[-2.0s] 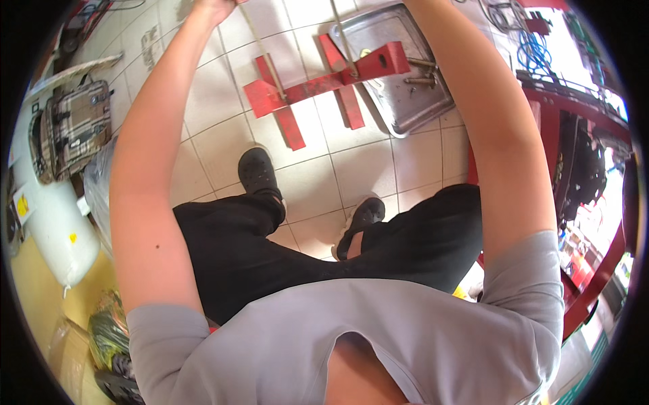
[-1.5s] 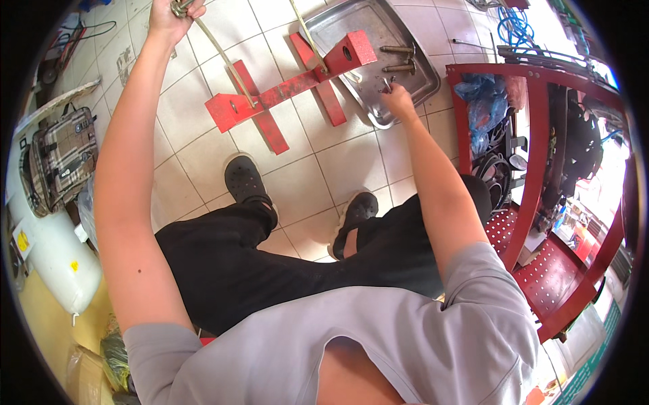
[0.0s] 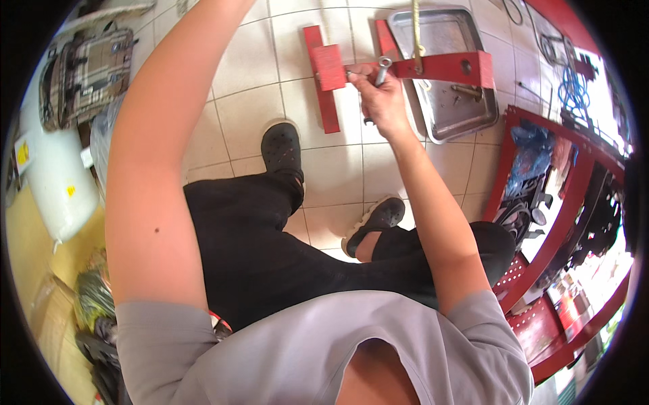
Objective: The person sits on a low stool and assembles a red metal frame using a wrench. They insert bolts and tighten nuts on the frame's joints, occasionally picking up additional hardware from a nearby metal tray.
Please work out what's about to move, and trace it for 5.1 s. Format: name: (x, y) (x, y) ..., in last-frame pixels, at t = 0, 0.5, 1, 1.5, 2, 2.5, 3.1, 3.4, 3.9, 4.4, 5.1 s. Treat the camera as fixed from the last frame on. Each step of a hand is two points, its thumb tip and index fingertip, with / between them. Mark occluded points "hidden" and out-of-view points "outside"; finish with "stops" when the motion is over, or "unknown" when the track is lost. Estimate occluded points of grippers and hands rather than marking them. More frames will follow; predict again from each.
red metal stand with brass swing arm: (390, 69) (383, 70) (385, 69) (387, 68) (372, 69) (377, 61) (375, 61) (379, 63) (374, 63) stops
steel combination wrench: (380, 75) (371, 74) (356, 68) (364, 69) (358, 77) (352, 85) (362, 80) (368, 73) (378, 80) hidden hidden
right hand: (353, 75)/(351, 79) (340, 73)/(340, 72) (337, 68)/(340, 80) (343, 75)/(343, 77) (307, 86)/(341, 69) (324, 88)/(346, 71) (343, 76)/(344, 81) (341, 67)/(338, 72) (351, 84)/(352, 85) (358, 80)/(357, 66) (353, 75)/(351, 59)

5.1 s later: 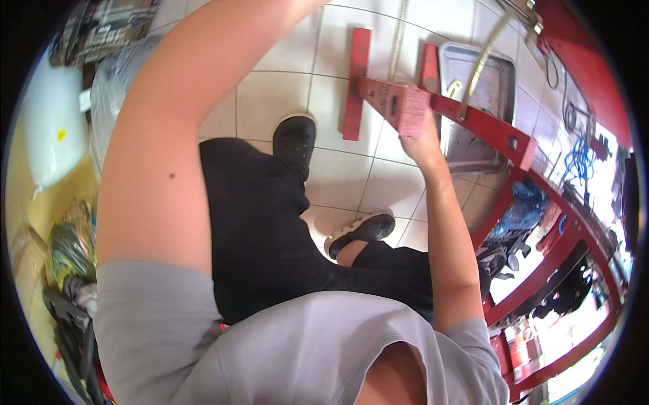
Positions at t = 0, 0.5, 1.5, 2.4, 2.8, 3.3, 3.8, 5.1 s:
steel combination wrench: hidden (390, 95) (389, 90) (400, 97) (401, 97) (402, 98) (402, 98) (397, 113)
right hand: (395, 99)/(398, 82) (386, 100)/(386, 92) (380, 89)/(380, 94) (396, 97)/(393, 95) (394, 92)/(386, 95) (399, 100)/(386, 87) (386, 99)/(386, 94) (398, 124)/(398, 118)

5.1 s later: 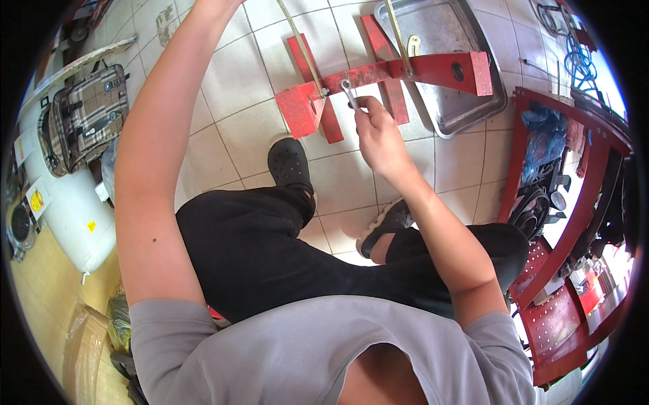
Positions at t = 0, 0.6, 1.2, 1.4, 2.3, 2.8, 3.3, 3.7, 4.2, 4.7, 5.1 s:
red metal stand with brass swing arm: hidden (358, 76) (357, 76) (363, 74) (358, 75) (361, 76) (360, 79) (354, 78) (371, 75) (382, 73) (355, 77)
steel combination wrench: (353, 100) (333, 102) (332, 107) (347, 127) (351, 125) (343, 130) (309, 54) (317, 57) (323, 66) (342, 70) (366, 122)
right hand: (356, 110)/(358, 105) (339, 113)/(339, 114) (338, 119)/(340, 96) (333, 112)/(323, 100) (354, 141)/(351, 128) (345, 139)/(346, 132) (287, 42)/(304, 48) (298, 32)/(306, 48) (313, 46)/(316, 63) (331, 56)/(335, 68) (358, 121)/(360, 115)

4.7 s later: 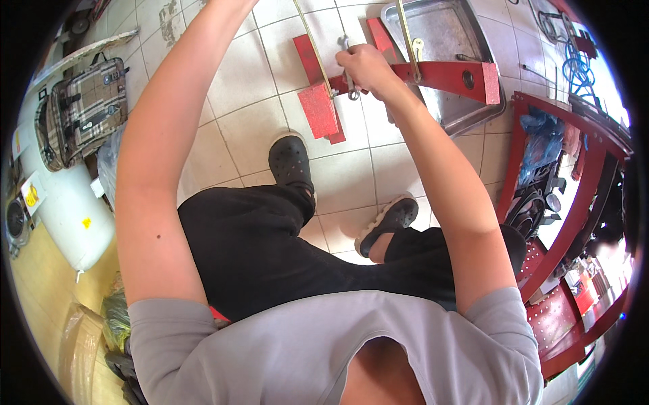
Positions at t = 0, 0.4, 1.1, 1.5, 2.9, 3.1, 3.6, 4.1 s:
red metal stand with brass swing arm: (390, 73) (363, 76) (366, 77) (366, 77) (369, 74) (376, 79) stops
steel combination wrench: (348, 69) (374, 120) (350, 129) (368, 117) (386, 162) (458, 161) hidden hidden
left hand: outside outside outside outside (311, 118)/(298, 65) (269, 170)/(265, 163) unknown
right hand: (337, 55)/(340, 67) (366, 119)/(368, 113) (348, 138)/(351, 130) (349, 100)/(346, 99) (366, 162)/(387, 174) (434, 161)/(446, 172) unknown

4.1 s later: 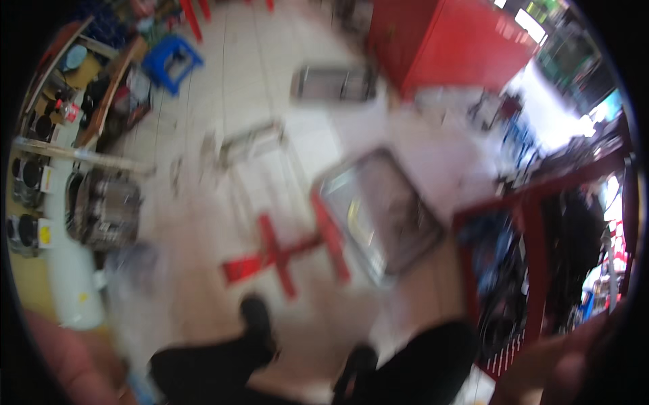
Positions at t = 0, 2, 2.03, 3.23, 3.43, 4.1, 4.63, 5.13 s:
red metal stand with brass swing arm: (297, 249) (281, 288) (283, 288) (258, 264) (257, 265) (261, 266) (258, 277) (261, 278)
steel combination wrench: hidden (408, 311) (407, 313) (296, 271) (289, 266) (296, 255) (285, 265) hidden
small steel bolt: (391, 278) (391, 278) (391, 278) (283, 259) (278, 251) (287, 249) (273, 256) (277, 254)
left hand: (213, 345)/(214, 303) (307, 279)/(328, 276) (307, 279)/(326, 276) (253, 236)/(254, 230) (255, 234)/(255, 230) (257, 233)/(261, 225) (247, 244)/(251, 235) (250, 244)/(250, 237)
right hand: (449, 363)/(476, 326) (382, 292)/(386, 288) (381, 292)/(384, 287) (269, 254)/(272, 251) (262, 248)/(266, 247) (267, 247)/(267, 242) (254, 252)/(257, 247) (253, 249)/(260, 254)

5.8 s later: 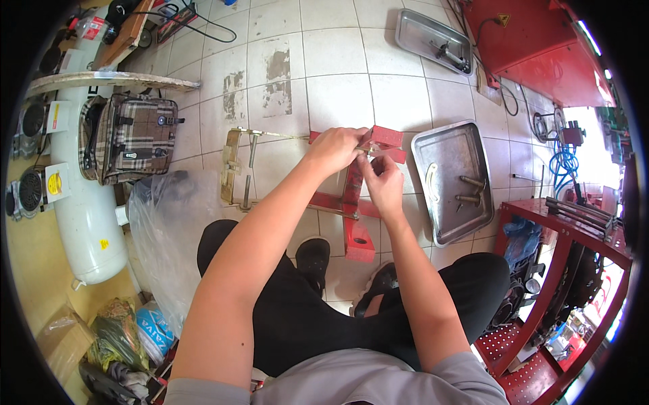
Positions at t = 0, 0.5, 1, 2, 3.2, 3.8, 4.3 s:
red metal stand with brass swing arm: (353, 187) (356, 182) (357, 180) (353, 177) (354, 172) stops
steel combination wrench: hidden hidden hidden (388, 157) (390, 154) (426, 188) (422, 179)
left hand: (362, 151)/(363, 145) (363, 152)/(366, 145) (362, 151)/(364, 143) (235, 150)/(245, 160) (200, 152)/(199, 149) (405, 208)/(402, 216) (387, 195)/(376, 191)
right hand: (370, 158)/(374, 169) (383, 155)/(386, 169) (392, 160)/(399, 169) (376, 151)/(382, 140) (385, 153)/(394, 141) (460, 170)/(465, 153) (418, 180)/(408, 175)

